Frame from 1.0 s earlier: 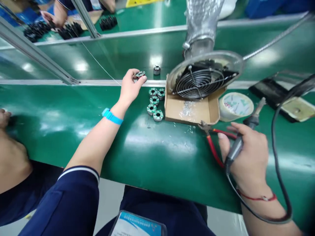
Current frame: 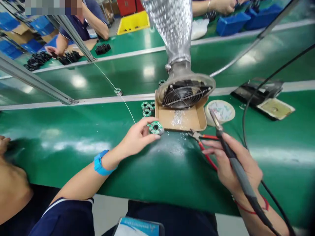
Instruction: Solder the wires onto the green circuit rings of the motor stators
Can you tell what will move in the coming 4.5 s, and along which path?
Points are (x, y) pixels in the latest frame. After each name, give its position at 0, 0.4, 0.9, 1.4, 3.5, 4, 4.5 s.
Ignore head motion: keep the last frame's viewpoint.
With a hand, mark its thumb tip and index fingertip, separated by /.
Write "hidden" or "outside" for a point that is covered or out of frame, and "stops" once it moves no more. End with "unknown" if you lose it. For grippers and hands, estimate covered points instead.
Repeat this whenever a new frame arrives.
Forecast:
soldering iron: (232, 159) (210, 157) (203, 160) (201, 162) hidden hidden (220, 155)
motor stator with green circuit ring: (156, 128) (180, 160) (180, 163) (180, 164) (180, 150) stops
motor stator with green circuit ring: hidden hidden (159, 98) (159, 98) (159, 98) (159, 98) (129, 101)
left hand: (159, 134)/(157, 120) (186, 174)/(186, 155) (186, 176)/(187, 159) (186, 178)/(185, 160) (174, 152)/(180, 147) (126, 101)/(123, 100) (132, 97)/(127, 94)
right hand: (212, 151)/(216, 135) (184, 153)/(184, 133) (183, 155)/(179, 141) (184, 155)/(178, 144) unknown

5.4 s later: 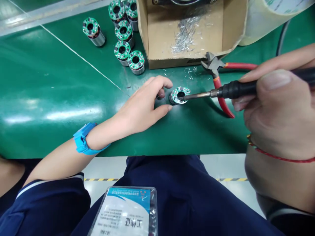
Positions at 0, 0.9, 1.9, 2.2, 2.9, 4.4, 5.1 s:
soldering iron: (244, 88) (302, 67) (247, 88) (252, 52) (271, 70) (259, 104) (243, 108)
red-handled cutting pliers: (221, 73) (221, 73) (214, 97) (221, 60) (209, 82) stops
motor stator with green circuit ring: (180, 96) (179, 96) (180, 91) outside hidden hidden hidden
motor stator with green circuit ring: (93, 31) (93, 31) (93, 31) (94, 34) (95, 41) (188, 119) (185, 119)
left hand: (165, 106)/(174, 90) (172, 105)/(183, 90) (185, 107)/(182, 86) outside (99, 46)/(94, 22) (210, 145)/(199, 111) (202, 140)/(193, 109)
right hand: (268, 72)/(240, 78) (259, 71)/(279, 33) (213, 104)/(224, 87) (213, 76)/(235, 53) (237, 66)/(275, 22) (201, 104)/(209, 64) (199, 107)/(199, 73)

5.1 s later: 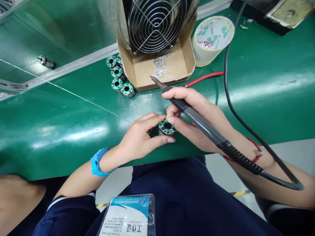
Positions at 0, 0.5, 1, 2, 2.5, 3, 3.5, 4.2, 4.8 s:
soldering iron: (194, 116) (202, 110) (186, 120) (196, 106) (188, 99) (187, 101) (182, 108) (187, 99) (184, 107)
motor stator with green circuit ring: (167, 127) (166, 125) (154, 118) (159, 114) (159, 119) (159, 119) (159, 118) (158, 119) (159, 121)
left hand: (180, 142)/(173, 118) (175, 141)/(172, 117) (163, 119)/(154, 112) (165, 124)/(162, 107) (165, 129)/(168, 109) (165, 129)/(166, 109) (167, 128)/(168, 110) (162, 129)/(168, 111) (164, 133)/(169, 112)
right hand: (171, 118)/(162, 99) (171, 113)/(168, 89) (162, 123)/(162, 102) (168, 111)/(169, 86) (159, 110)/(155, 88) (163, 111)/(159, 89) (161, 108)/(151, 93) (160, 108)/(154, 85) (162, 115)/(152, 96)

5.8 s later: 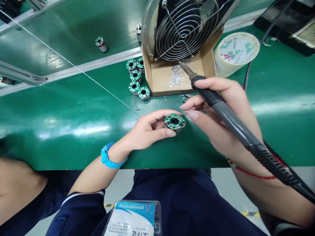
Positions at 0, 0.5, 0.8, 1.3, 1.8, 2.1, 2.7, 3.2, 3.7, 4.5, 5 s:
soldering iron: (224, 111) (220, 123) (208, 123) (192, 116) (195, 110) (191, 112) (206, 124) (206, 157) (245, 130) (259, 123) (292, 124)
motor stator with green circuit ring: (175, 123) (175, 122) (173, 120) (182, 114) (182, 113) (180, 114) (178, 113) (180, 110) (180, 110) (186, 109) (192, 117)
motor stator with green circuit ring: (101, 44) (101, 44) (101, 44) (101, 44) (91, 48) (98, 44) (119, 87) stops
motor stator with green circuit ring: (139, 32) (139, 32) (139, 32) (139, 32) (139, 32) (94, 21) (123, 75) stops
thin silver solder wire: (74, 66) (74, 66) (74, 66) outside (86, 13) outside (34, 103) hidden (111, 73) (137, 56) hidden
left hand: (179, 136)/(186, 118) (178, 136)/(183, 114) (178, 133)/(175, 113) (107, 70)/(109, 66) (102, 54)/(93, 41) (110, 49)/(107, 43) (85, 113)/(100, 106) (163, 139)/(168, 104) (166, 111)/(170, 112) (194, 118)/(187, 99) (199, 133)/(197, 106)
right hand: (187, 115)/(194, 87) (188, 125)/(197, 98) (179, 128)/(187, 102) (177, 118)/(179, 103) (178, 114)/(180, 97) (176, 116)/(177, 99) (180, 127)/(189, 103) (178, 148)/(186, 142) (215, 127)/(230, 110) (215, 127)/(238, 101) (219, 124)/(251, 93)

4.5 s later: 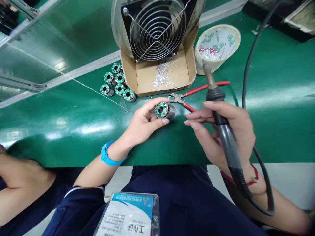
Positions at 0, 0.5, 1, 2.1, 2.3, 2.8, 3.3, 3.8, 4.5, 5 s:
soldering iron: (222, 125) (223, 131) (212, 126) (182, 130) (185, 130) (197, 112) (199, 105) (190, 107) (194, 113) (196, 112)
motor stator with green circuit ring: (164, 111) (165, 120) (161, 123) (156, 118) (156, 119) (158, 115) (162, 127) (162, 129) (162, 131) (156, 132)
thin silver solder wire: (79, 82) (46, 86) hidden (17, 82) (17, 88) (39, 91) (46, 101) (53, 100) (54, 99) hidden
left hand: (171, 119)/(168, 100) (172, 134)/(172, 108) (170, 135)/(165, 116) (155, 120)/(156, 110) (156, 120)/(155, 111) (163, 125)/(159, 110) (162, 137)/(170, 116) (162, 139)/(170, 119) (160, 141)/(169, 120) (157, 145)/(164, 123)
right hand: (190, 128)/(202, 104) (180, 128)/(189, 104) (177, 128)/(184, 103) (165, 130)/(163, 113) (163, 130)/(165, 114) (171, 120)/(173, 100) (166, 117)/(162, 90) (164, 120)/(155, 96) (164, 121)/(156, 98) unknown

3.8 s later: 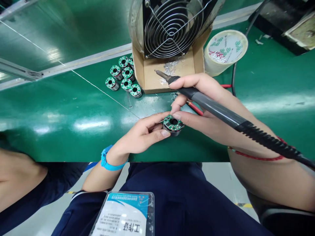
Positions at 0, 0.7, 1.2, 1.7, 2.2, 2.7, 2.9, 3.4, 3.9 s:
soldering iron: (204, 103) (208, 109) (211, 108) (214, 107) (217, 106) (201, 112) (199, 111) (198, 119) (181, 110)
motor stator with green circuit ring: (173, 124) (173, 125) (168, 126) (166, 126) (167, 128) (170, 132) (169, 132) (169, 132) (167, 114)
thin silver solder wire: (81, 78) (82, 79) (68, 70) (66, 68) (66, 70) (78, 79) (78, 79) (80, 81) (79, 67)
left hand: (171, 134)/(178, 116) (168, 136)/(176, 117) (167, 139)/(173, 119) (165, 139)/(171, 120) (167, 142)/(170, 123) (164, 143)/(173, 124) (165, 143)/(174, 124) (165, 143)/(173, 126) (162, 122)/(163, 108)

